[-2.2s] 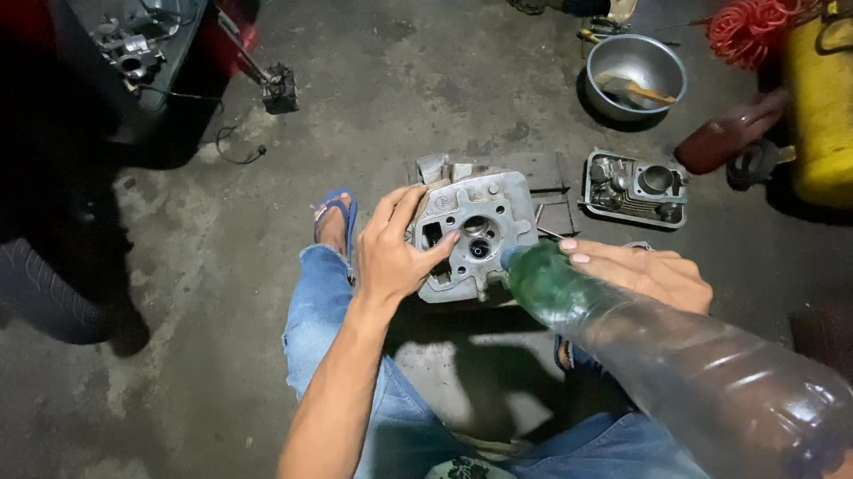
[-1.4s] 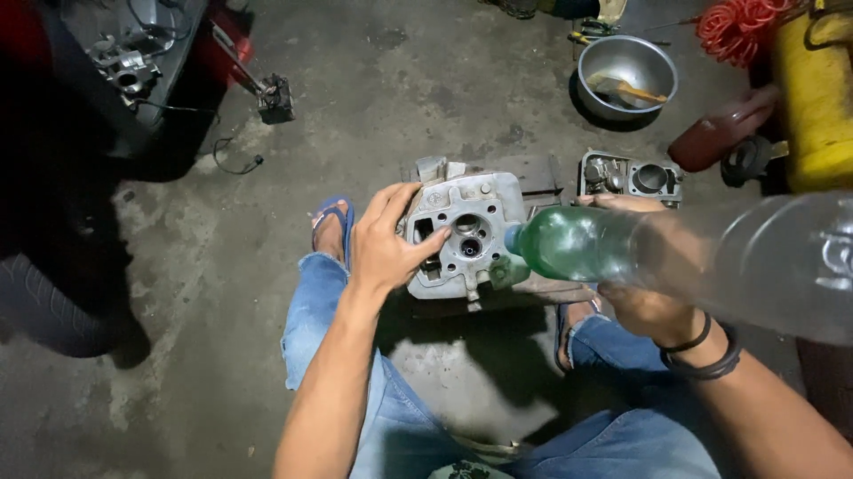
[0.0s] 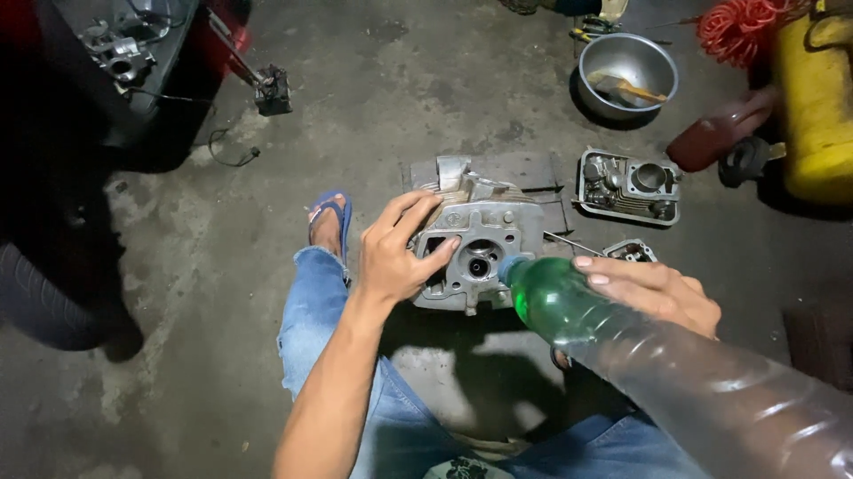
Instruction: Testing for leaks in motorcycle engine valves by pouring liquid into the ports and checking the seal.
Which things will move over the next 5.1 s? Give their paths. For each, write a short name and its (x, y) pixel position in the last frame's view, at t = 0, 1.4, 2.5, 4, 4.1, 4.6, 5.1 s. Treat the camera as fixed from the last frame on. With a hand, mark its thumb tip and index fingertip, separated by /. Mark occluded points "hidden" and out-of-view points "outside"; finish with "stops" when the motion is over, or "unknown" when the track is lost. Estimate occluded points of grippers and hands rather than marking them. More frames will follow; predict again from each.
silver engine cylinder head: (475, 245) (475, 246) (476, 245) (498, 234) stops
left hand: (455, 237)/(437, 198) (454, 239)/(435, 200) (457, 237)/(437, 200) (492, 218)/(475, 181) (498, 216)/(478, 177) (501, 210)/(486, 174) (491, 208)/(478, 173)
right hand: (548, 357)/(594, 283) (573, 329)/(588, 287) (572, 346)/(589, 279) (608, 337)/(609, 284) (622, 341)/(616, 287) (610, 326)/(621, 286) (620, 322)/(634, 282)

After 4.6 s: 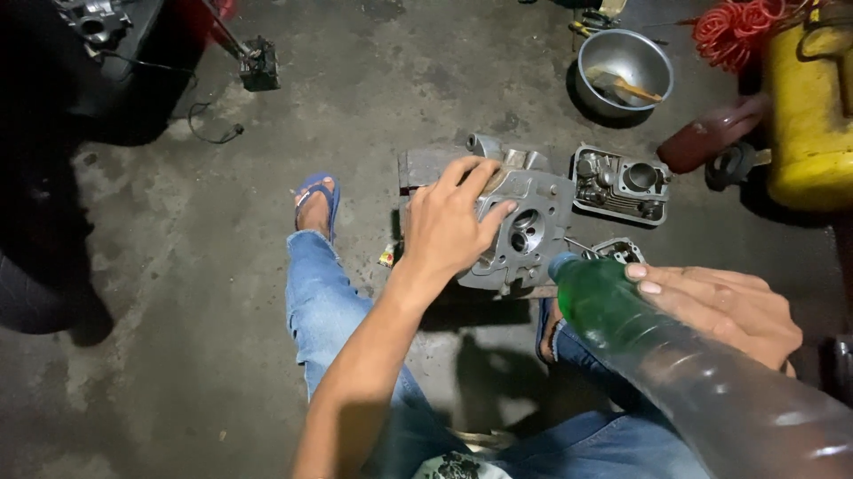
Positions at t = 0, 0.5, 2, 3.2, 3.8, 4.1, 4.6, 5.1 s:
silver engine cylinder head: (512, 225) (509, 224) (501, 224) (486, 232) (488, 231) (473, 207) (473, 196) (474, 187)
clear plastic bottle with blue cap: (700, 379) (703, 373) (709, 353) (728, 333) (751, 153) (763, 147) (782, 142) (783, 146)
left hand: (511, 205)/(496, 167) (501, 203)/(488, 166) (484, 200)/(470, 164) (458, 226)/(437, 186) (459, 221)/(438, 181) (442, 181)/(423, 149) (441, 163)/(430, 142) (431, 153)/(421, 138)
right hand: (629, 332)/(643, 291) (637, 328)/(656, 287) (640, 331)/(668, 288) (609, 328)/(643, 253) (772, 172)/(682, 154) (797, 150)/(720, 161) (785, 151)/(709, 143) (773, 153)/(705, 152)

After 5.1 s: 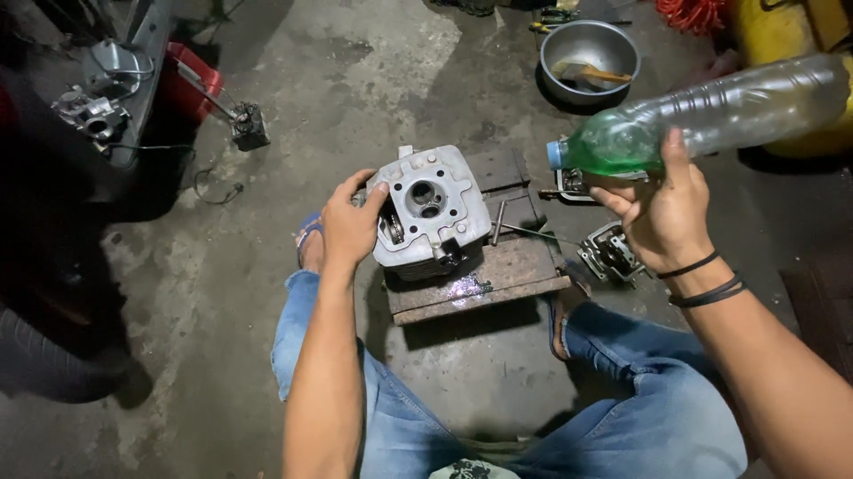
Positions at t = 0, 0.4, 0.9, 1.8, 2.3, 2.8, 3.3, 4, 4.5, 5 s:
silver engine cylinder head: (426, 209) (427, 210) (426, 211) (427, 212) (426, 213) (426, 213) (425, 211) (425, 215) (421, 233) (404, 237)
clear plastic bottle with blue cap: (700, 117) (673, 123) (577, 165) (521, 143) stops
metal T-handle tool: (526, 232) (526, 232) (526, 232) (526, 232) (526, 232) (526, 232) (526, 233) (564, 215) (597, 295) (480, 282)
left hand: (382, 185)/(375, 173) (376, 185)/(370, 172) (376, 186)/(365, 174) (375, 188)/(365, 177) (374, 188)/(364, 177) (338, 203)/(324, 179) (368, 182)/(355, 195) (410, 177)/(378, 171) (408, 211)/(373, 192) (380, 215)/(351, 210)
right hand: (675, 130)/(629, 137) (676, 126)/(618, 139) (584, 148)/(608, 134) (559, 108)/(540, 141) (574, 114)/(558, 134) (579, 146)/(583, 131) (566, 230)/(574, 236) (602, 240)/(625, 243) (544, 242)/(523, 237) (445, 254)/(453, 259)

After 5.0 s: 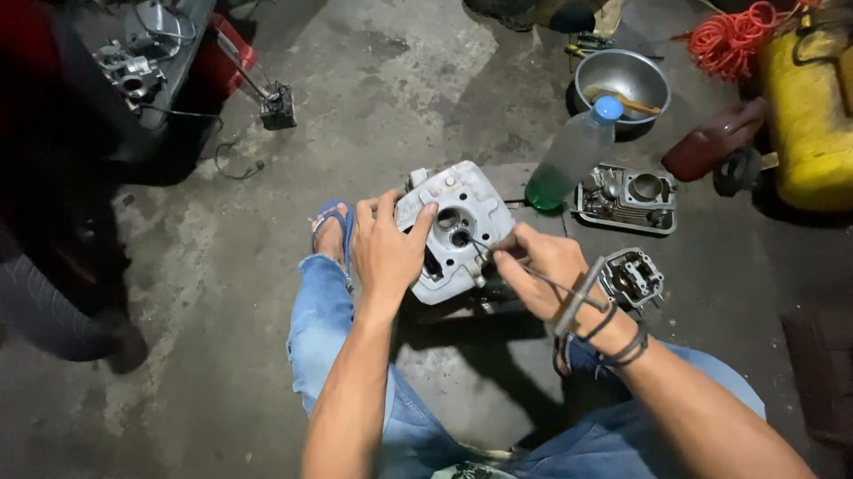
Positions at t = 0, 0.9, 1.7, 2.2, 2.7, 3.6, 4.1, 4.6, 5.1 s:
metal T-handle tool: (549, 282) (524, 258) (528, 257) (530, 253) (535, 255) (533, 250) (538, 244) (539, 240) (533, 259)
right hand: (497, 253)/(503, 259) (480, 234)/(480, 238) (479, 236)/(479, 236) (483, 232)/(482, 236) (486, 232)/(482, 234) (489, 231)/(482, 236) (491, 227)/(483, 233) (485, 225)/(479, 231) (490, 232)/(486, 237)

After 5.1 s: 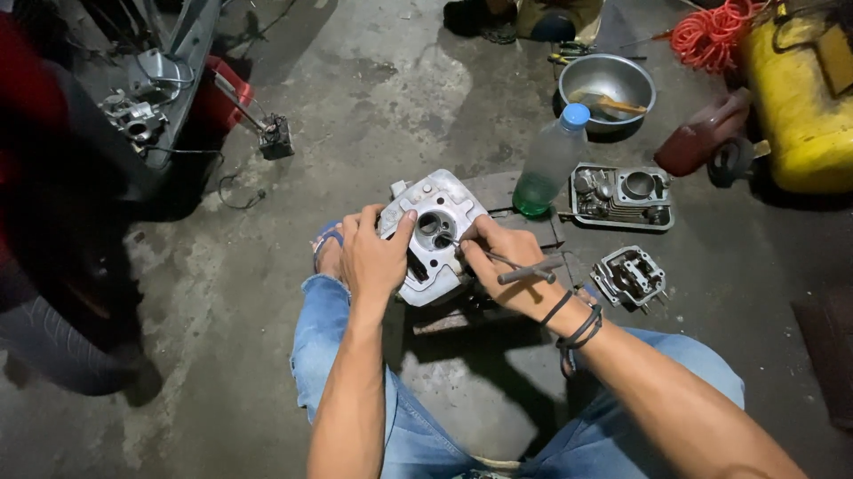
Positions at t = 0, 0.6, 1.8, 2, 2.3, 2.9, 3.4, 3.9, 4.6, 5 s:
silver engine cylinder head: (435, 236) (434, 236) (444, 242) (446, 243) (452, 250) (466, 257) (467, 258) (471, 258) (472, 267) (470, 267)
metal T-handle tool: (510, 263) (509, 253) (507, 266) (514, 271) (540, 265) (541, 273) (518, 264) (511, 275) (519, 293) (519, 300)
left hand: (412, 213)/(386, 212) (413, 212)/(386, 211) (427, 219)/(399, 209) (434, 220)/(404, 207) (447, 234)/(413, 209) (455, 232)/(433, 216) (456, 233)/(433, 216) (460, 239)/(437, 221) (464, 255)/(440, 233) (464, 251)/(439, 231)
right hand: (470, 241)/(467, 246) (469, 240)/(467, 246) (467, 249)/(474, 252) (480, 256)/(485, 256) (491, 255)/(496, 250) (493, 273)/(500, 276) (478, 266)/(499, 275) (480, 279)/(488, 284) (483, 292)/(490, 299) (486, 290)/(499, 301)

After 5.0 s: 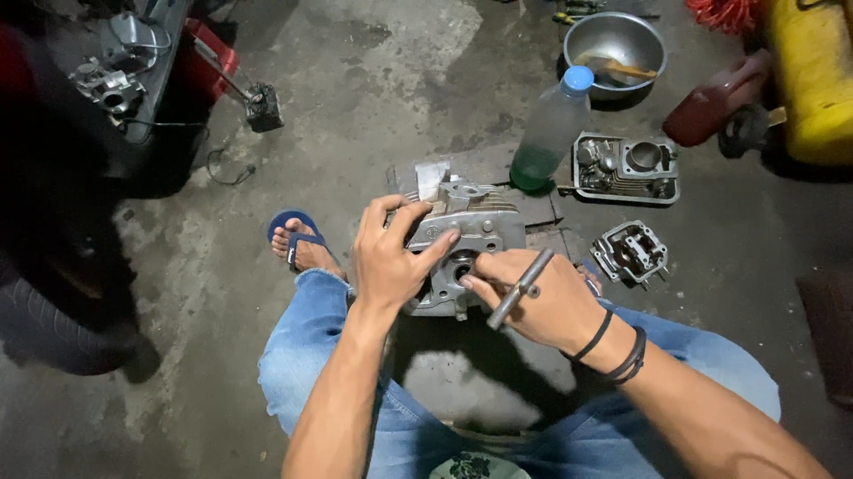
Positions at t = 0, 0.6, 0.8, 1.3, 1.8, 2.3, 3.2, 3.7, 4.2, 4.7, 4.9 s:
silver engine cylinder head: (460, 249) (462, 242) (469, 240) (481, 237) (485, 227) (488, 222) stops
metal T-handle tool: (510, 285) (491, 247) (509, 240) (543, 260) (537, 262) (571, 233) (538, 228) (536, 231) (542, 236) (542, 224) (546, 225)
left hand: (454, 232)/(426, 211) (456, 219)/(426, 198) (466, 216)/(433, 197) (478, 211)/(447, 193) (483, 196)/(457, 179) (485, 184)/(465, 171) stops
right hand: (475, 275)/(489, 286) (474, 254)/(491, 261) (478, 248)/(499, 253) (501, 256)/(518, 266) (510, 247)/(528, 258) (521, 232)/(533, 235) (516, 235)/(529, 238) (518, 242)/(530, 243) (516, 243)/(526, 246) (519, 238)/(531, 237) (520, 239)/(533, 238)

